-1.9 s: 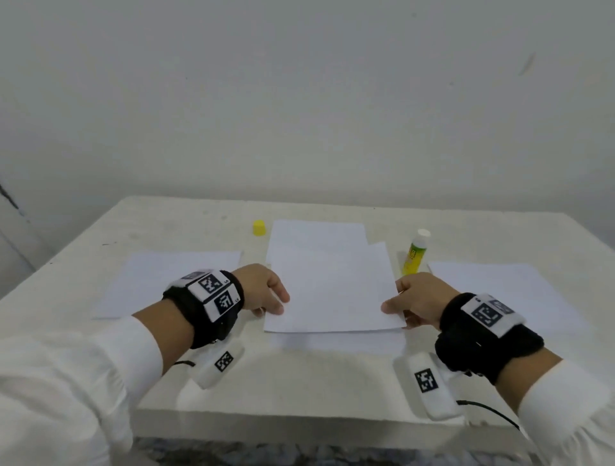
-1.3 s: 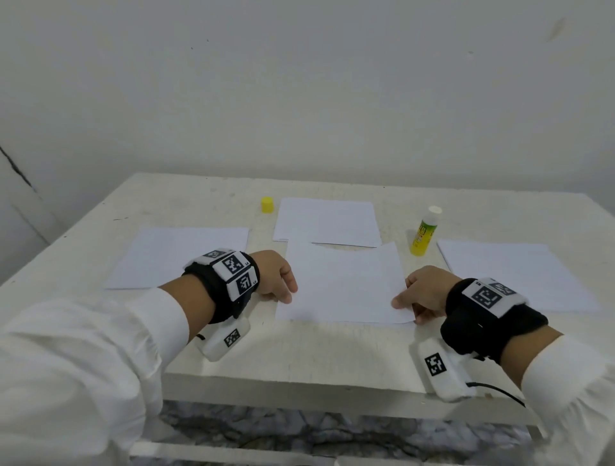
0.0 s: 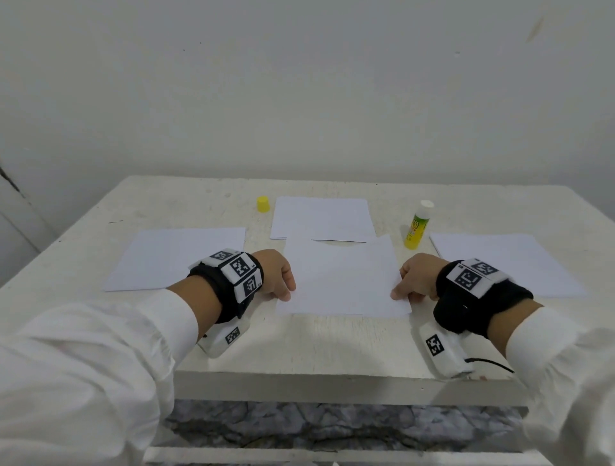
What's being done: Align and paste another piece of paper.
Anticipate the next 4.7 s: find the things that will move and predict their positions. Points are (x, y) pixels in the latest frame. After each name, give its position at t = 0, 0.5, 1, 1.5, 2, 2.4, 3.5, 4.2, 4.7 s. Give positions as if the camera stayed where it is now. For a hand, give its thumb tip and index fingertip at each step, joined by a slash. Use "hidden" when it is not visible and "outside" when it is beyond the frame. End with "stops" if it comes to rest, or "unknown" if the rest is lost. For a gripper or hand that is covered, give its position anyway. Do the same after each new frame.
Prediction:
white paper sheet: (342, 276) (343, 277) (343, 277) (342, 278) (325, 279) (331, 280) stops
left hand: (289, 296)/(292, 290) (288, 297)/(291, 290) (288, 298)/(291, 291) (288, 298)/(291, 285) (291, 298)/(290, 264) (291, 297)/(288, 265) (283, 310)/(292, 245) (284, 310)/(292, 245) (316, 286)/(299, 234)
right hand: (393, 295)/(402, 292) (398, 300)/(405, 286) (397, 303)/(403, 286) (398, 303)/(400, 287) (327, 306)/(340, 281) (356, 307)/(352, 245) (382, 314)/(346, 267) (391, 313)/(371, 248) (395, 318)/(375, 249)

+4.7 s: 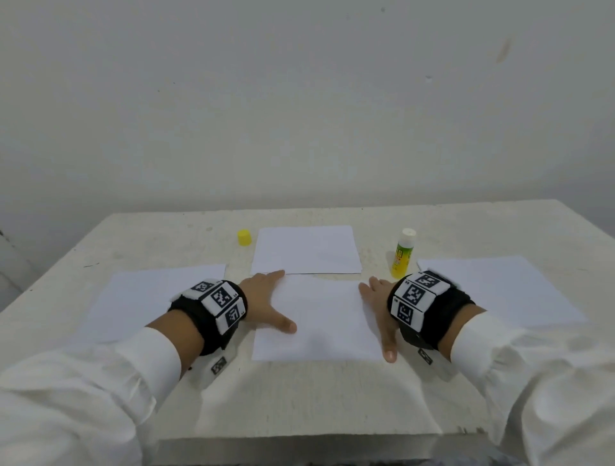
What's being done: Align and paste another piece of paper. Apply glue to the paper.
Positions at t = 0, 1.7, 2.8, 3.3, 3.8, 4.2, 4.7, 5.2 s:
white paper sheet: (317, 318) (308, 246) stops
white paper sheet: (500, 290) (500, 290) (496, 288) (488, 294) (350, 317) (319, 319) stops
yellow glue stick: (403, 254) (403, 254) (403, 254) (403, 254) (403, 254) (402, 234) (286, 261) (325, 265)
left hand: (296, 328)/(279, 269) (298, 270)/(282, 271) (488, 294)/(456, 237) (451, 308)/(460, 301) (302, 330)/(308, 307) (287, 334)/(292, 302) (282, 344)/(290, 304) (276, 343)/(285, 305)
right hand: (383, 358)/(360, 280) (346, 284)/(350, 272) (508, 317)/(520, 313) (532, 301)/(538, 286) (403, 278)/(413, 268) (392, 246)/(404, 253) (274, 259)/(286, 250) (318, 263)/(328, 254)

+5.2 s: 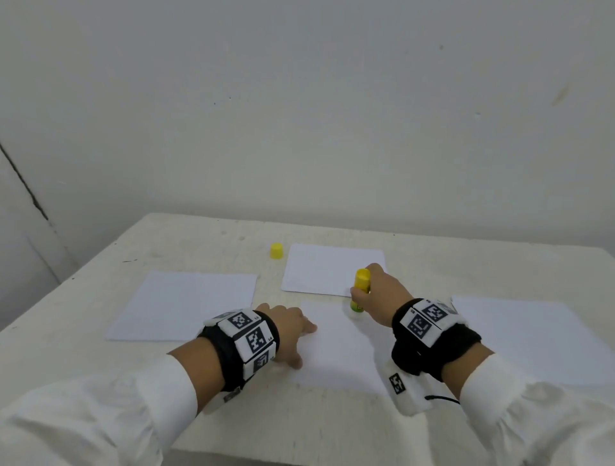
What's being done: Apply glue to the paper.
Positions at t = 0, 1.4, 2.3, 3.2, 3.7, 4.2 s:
yellow glue stick: (360, 290) (326, 345) (417, 299) (439, 358) (437, 283) (445, 297)
left hand: (304, 363)/(314, 325) (296, 373)/(309, 307) (321, 373)/(304, 321) (391, 366)/(386, 314) (386, 366)/(380, 328) (368, 333)/(371, 319)
right hand: (354, 288)/(364, 279) (308, 346)/(335, 349) (404, 295)/(424, 302) (423, 356)/(438, 361) (432, 294)/(434, 280) (436, 332)/(463, 318)

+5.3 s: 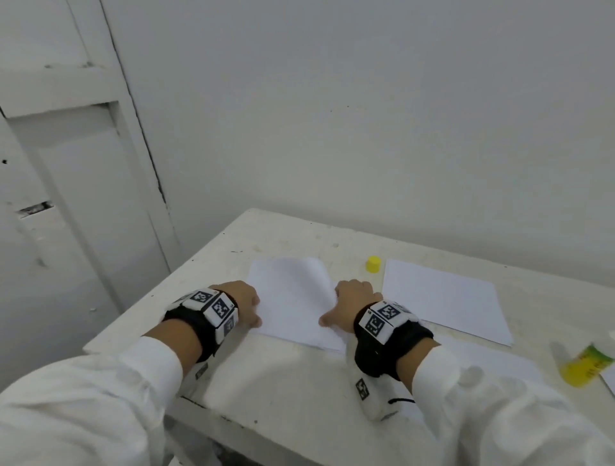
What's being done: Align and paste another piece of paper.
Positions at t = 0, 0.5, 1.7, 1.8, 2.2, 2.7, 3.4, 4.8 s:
white paper sheet: (293, 300) (436, 321) (471, 385) stops
left hand: (263, 317)/(256, 295) (365, 318)/(372, 311) (406, 387)/(408, 374) stops
right hand: (320, 318)/(335, 302) (495, 357)/(492, 340) (546, 441)/(550, 426) (546, 441)/(550, 426) (543, 433)/(552, 428) (559, 444)/(562, 426) (558, 441)/(561, 430) (561, 437)/(565, 433)

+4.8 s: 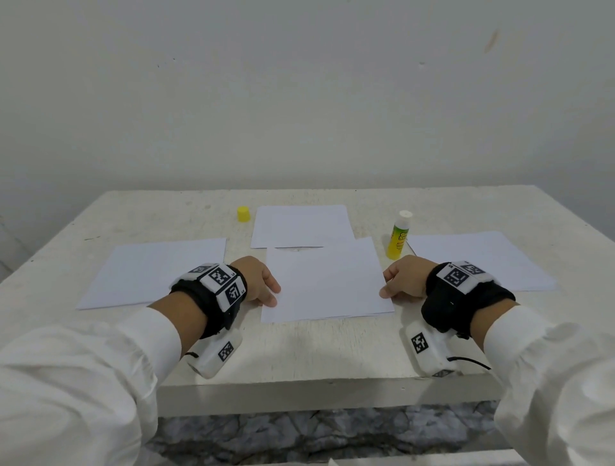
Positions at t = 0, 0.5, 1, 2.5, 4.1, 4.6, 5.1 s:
white paper sheet: (325, 282) (324, 283) (316, 286) (320, 287) (317, 279) (300, 218) (302, 232)
left hand: (275, 303)/(277, 293) (274, 304)/(277, 293) (276, 308)/(273, 269) (282, 319)/(279, 254) (270, 277)/(283, 272) (262, 214)/(265, 204) (266, 239)/(261, 234)
right hand: (382, 294)/(388, 292) (382, 299)/(387, 291) (354, 301)/(365, 272) (366, 312)/(352, 255) (361, 306)/(357, 266) (340, 221)/(338, 219) (340, 232)/(348, 224)

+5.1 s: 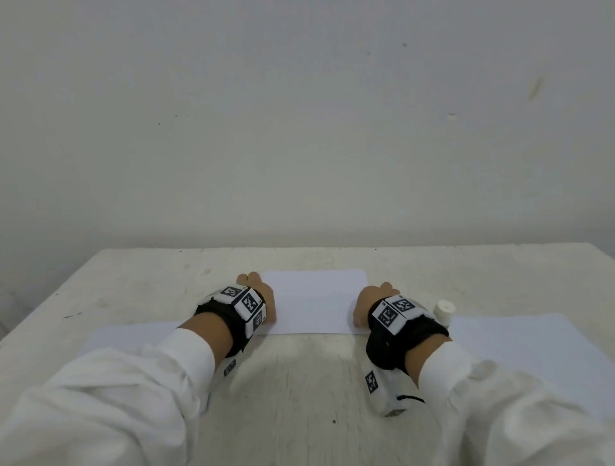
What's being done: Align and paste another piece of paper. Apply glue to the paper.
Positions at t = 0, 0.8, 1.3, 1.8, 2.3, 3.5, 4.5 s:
white paper sheet: (533, 354) (533, 354) (533, 354) (557, 371) outside outside outside
yellow glue stick: (443, 314) (443, 314) (443, 314) (443, 314) (443, 314) (302, 324) (399, 317)
left hand: (271, 318)/(266, 309) (521, 387)/(491, 356) (531, 389)/(469, 337) (516, 349)/(501, 301) (446, 425)/(451, 410) (272, 426)/(284, 380) (271, 430)/(276, 362)
right hand: (359, 309)/(369, 296) (541, 399)/(548, 397) (563, 401)/(584, 402) (550, 398)/(556, 391) (546, 359)/(554, 344) (283, 328)/(309, 330) (386, 325)/(401, 326)

